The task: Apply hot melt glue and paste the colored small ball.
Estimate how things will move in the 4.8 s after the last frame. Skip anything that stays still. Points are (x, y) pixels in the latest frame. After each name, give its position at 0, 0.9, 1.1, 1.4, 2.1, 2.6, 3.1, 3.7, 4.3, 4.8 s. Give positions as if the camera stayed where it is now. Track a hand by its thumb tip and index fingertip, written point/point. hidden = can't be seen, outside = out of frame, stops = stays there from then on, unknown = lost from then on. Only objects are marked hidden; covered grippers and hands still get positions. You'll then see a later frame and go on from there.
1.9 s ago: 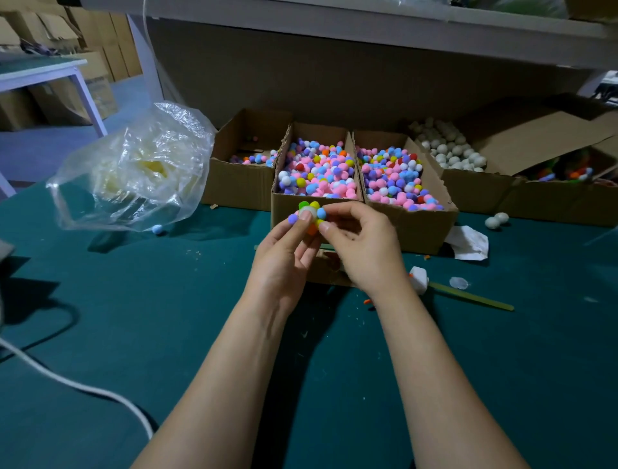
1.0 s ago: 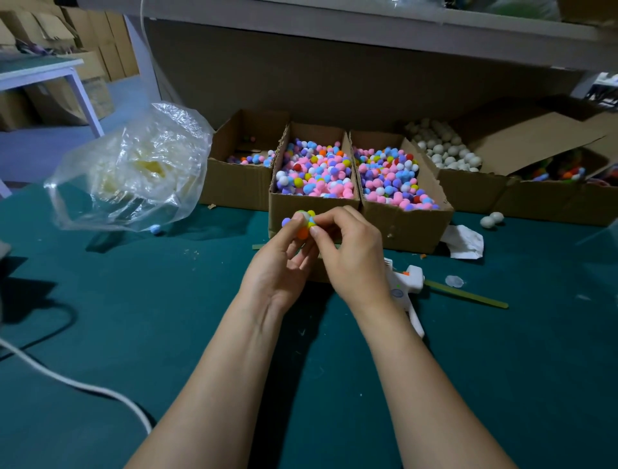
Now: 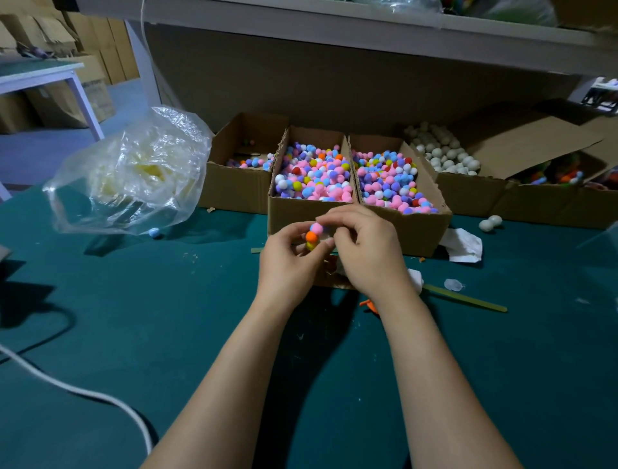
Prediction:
multicolored pom-pom cluster on a white ball: (315, 235) (308, 226) (305, 224) (300, 228) (300, 225) (311, 220) (302, 222) (303, 228) (291, 221) (308, 221)
small purple pom-pom: hidden hidden hidden hidden hidden (327, 217) (315, 226) (316, 227) (303, 223) hidden
left hand: (332, 236)/(325, 221) (314, 221)/(317, 219) (313, 220)/(318, 216) (305, 219)/(308, 219) (303, 217)/(308, 218) (314, 218)/(319, 211) (305, 216)/(314, 217) (308, 220)/(313, 222) (294, 213)/(296, 215) (313, 220)/(316, 216)
right hand: (339, 222)/(317, 212) (343, 186)/(338, 177) (328, 194)/(322, 187) (331, 201)/(329, 194) (339, 185)/(342, 177) (329, 212)/(328, 205) (317, 223)/(312, 206) (314, 229)/(313, 225) (324, 186)/(332, 194) (320, 215)/(322, 213)

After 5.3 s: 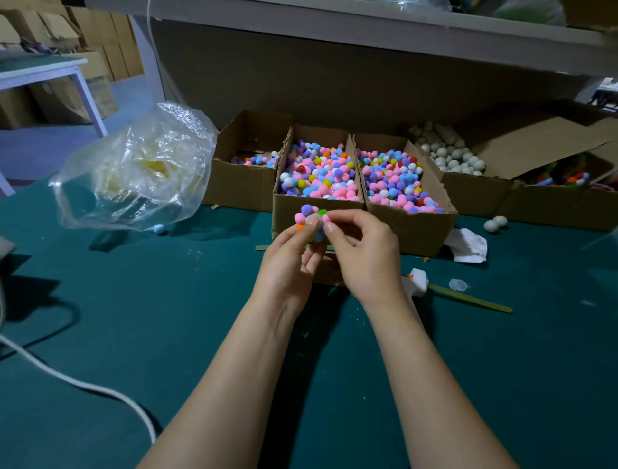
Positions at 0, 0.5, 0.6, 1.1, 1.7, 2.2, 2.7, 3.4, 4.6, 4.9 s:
small purple pom-pom: hidden hidden (319, 228) (321, 232) (323, 236) (303, 228) hidden hidden hidden hidden
small pink pom-pom: (325, 219) (319, 224) (319, 221) (316, 229) (328, 228) (307, 219) (307, 224) (318, 229) (317, 241) hidden
small light blue pom-pom: hidden hidden hidden hidden hidden hidden hidden (328, 217) (327, 232) (323, 232)
left hand: (319, 219)/(322, 216) (315, 222)/(320, 223) (312, 218)/(319, 221) (312, 223)/(316, 223) (318, 212)/(330, 215) (301, 209)/(308, 211) (306, 208)/(310, 212) (312, 213)/(316, 213) (319, 220)/(320, 216) (318, 217)/(321, 217)
right hand: (327, 221)/(324, 211) (322, 228)/(320, 219) (322, 228)/(320, 209) (317, 231)/(316, 227) (336, 224)/(326, 207) (325, 189)/(326, 180) (330, 195)/(322, 187) (322, 215)/(330, 210) (330, 230)/(322, 207) (325, 226)/(321, 217)

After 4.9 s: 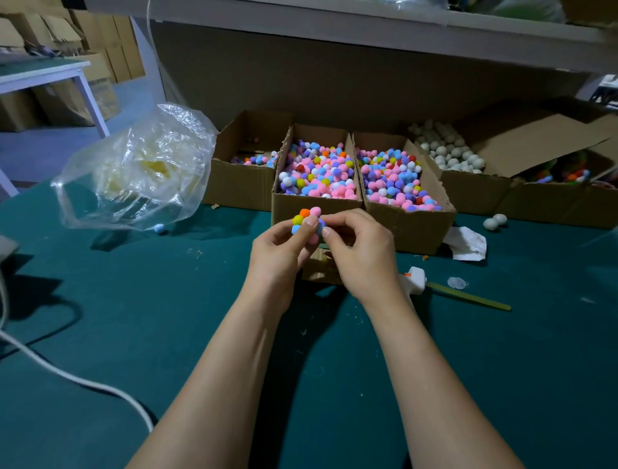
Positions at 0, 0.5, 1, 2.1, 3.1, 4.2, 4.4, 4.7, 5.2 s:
multicolored pom-pom cluster on a white ball: (308, 223) (292, 223) (284, 225) (273, 232) (279, 230) (277, 231) (280, 233) (290, 256) (301, 268)
white hot glue gun: (410, 282) (410, 282) (410, 282) (410, 282) (410, 282) (410, 282) (410, 282) (395, 287) (424, 225)
small light blue pom-pom: (321, 230) (293, 235) (283, 239) (265, 241) hidden hidden hidden hidden hidden
left hand: (316, 215)/(319, 216) (270, 199)/(303, 207) (265, 205)/(289, 201) (255, 200)/(276, 210) (257, 200)/(282, 212) (256, 205)/(283, 207) (252, 204)/(285, 211) (280, 222)/(298, 240) (284, 219)/(306, 245)
right hand: (323, 224)/(319, 216) (304, 232)/(306, 211) (292, 232)/(297, 211) (281, 238)/(292, 220) (284, 237)/(288, 230) (286, 237)/(288, 228) (312, 235)/(311, 227) (373, 312)/(406, 312) (391, 257)/(392, 248)

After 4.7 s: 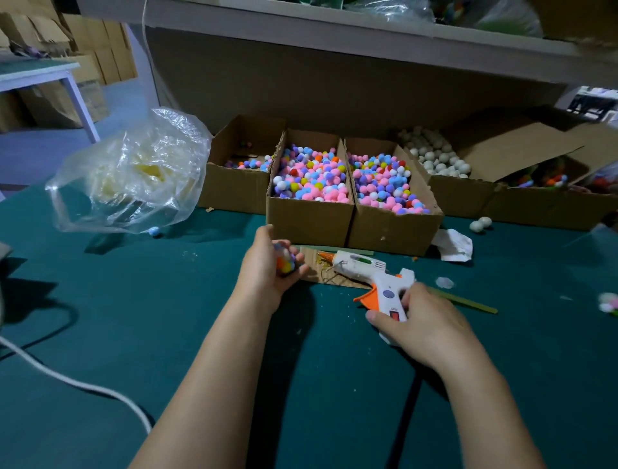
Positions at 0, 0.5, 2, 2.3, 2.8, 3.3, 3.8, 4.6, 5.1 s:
multicolored pom-pom cluster on a white ball: (284, 258) (295, 269) (276, 240) (271, 235) (275, 236) (269, 232) stops
white hot glue gun: (385, 285) (412, 227) (360, 251) (361, 252) (359, 250) stops
left hand: (275, 224)/(292, 242) (278, 222)/(300, 248) (259, 209)/(288, 228) (252, 208)/(279, 219) (253, 206)/(290, 222) (246, 207)/(276, 213) stops
right hand: (365, 312)/(397, 311) (382, 258)/(383, 249) (347, 267)/(334, 288) (344, 262)/(338, 291) (348, 266)/(337, 295) (349, 271)/(341, 300) (349, 269)/(331, 290) (345, 266)/(328, 287) (337, 261)/(341, 306)

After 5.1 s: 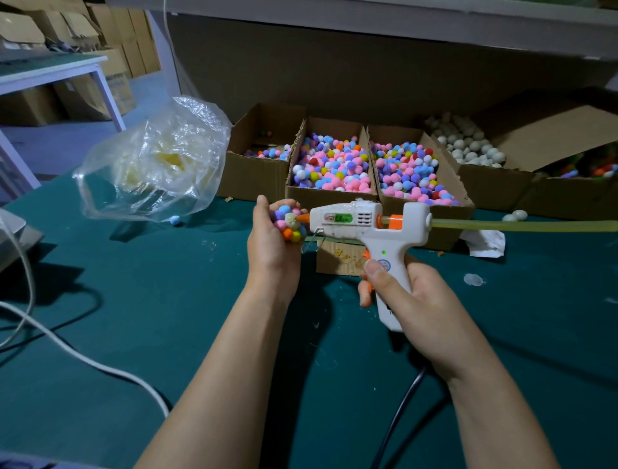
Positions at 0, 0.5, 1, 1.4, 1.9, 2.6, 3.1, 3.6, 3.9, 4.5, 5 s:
white hot glue gun: (381, 241) (393, 234) (398, 235) (383, 253) (385, 251) (379, 253) (379, 254) (382, 252) stops
right hand: (359, 254)/(362, 301) (382, 254)/(354, 271) (374, 250)/(359, 258) (370, 261)/(345, 279) (369, 256)/(352, 283) (366, 259)/(351, 286) (364, 260)/(348, 285) (370, 257)/(346, 274) (371, 255)/(351, 279) (371, 258)/(353, 286) (370, 255)/(354, 288)

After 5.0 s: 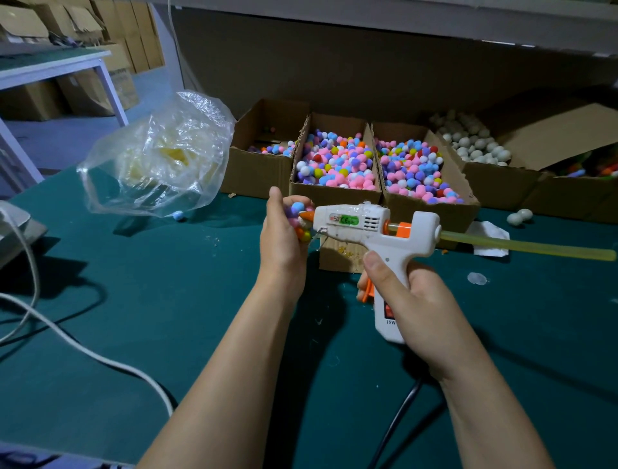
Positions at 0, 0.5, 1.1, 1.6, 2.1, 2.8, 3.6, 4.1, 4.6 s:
multicolored pom-pom cluster on a white ball: (300, 220) (299, 221) (295, 218) (293, 217) (290, 218) (292, 218) (286, 218) (293, 221) (295, 221)
left hand: (277, 189)/(310, 204) (276, 187)/(312, 204) (271, 188)/(306, 203) (267, 188)/(301, 201) (262, 190)/(295, 199) (267, 192)/(296, 198) (263, 195)/(288, 197) (277, 192)/(300, 204) (272, 189)/(309, 206)
right hand: (375, 252)/(358, 286) (375, 253)/(360, 278) (373, 257)/(358, 276) (373, 257)/(355, 276) (370, 261)/(354, 274) (366, 250)/(362, 283) (370, 258)/(351, 276) (375, 256)/(358, 275) (374, 253)/(358, 273)

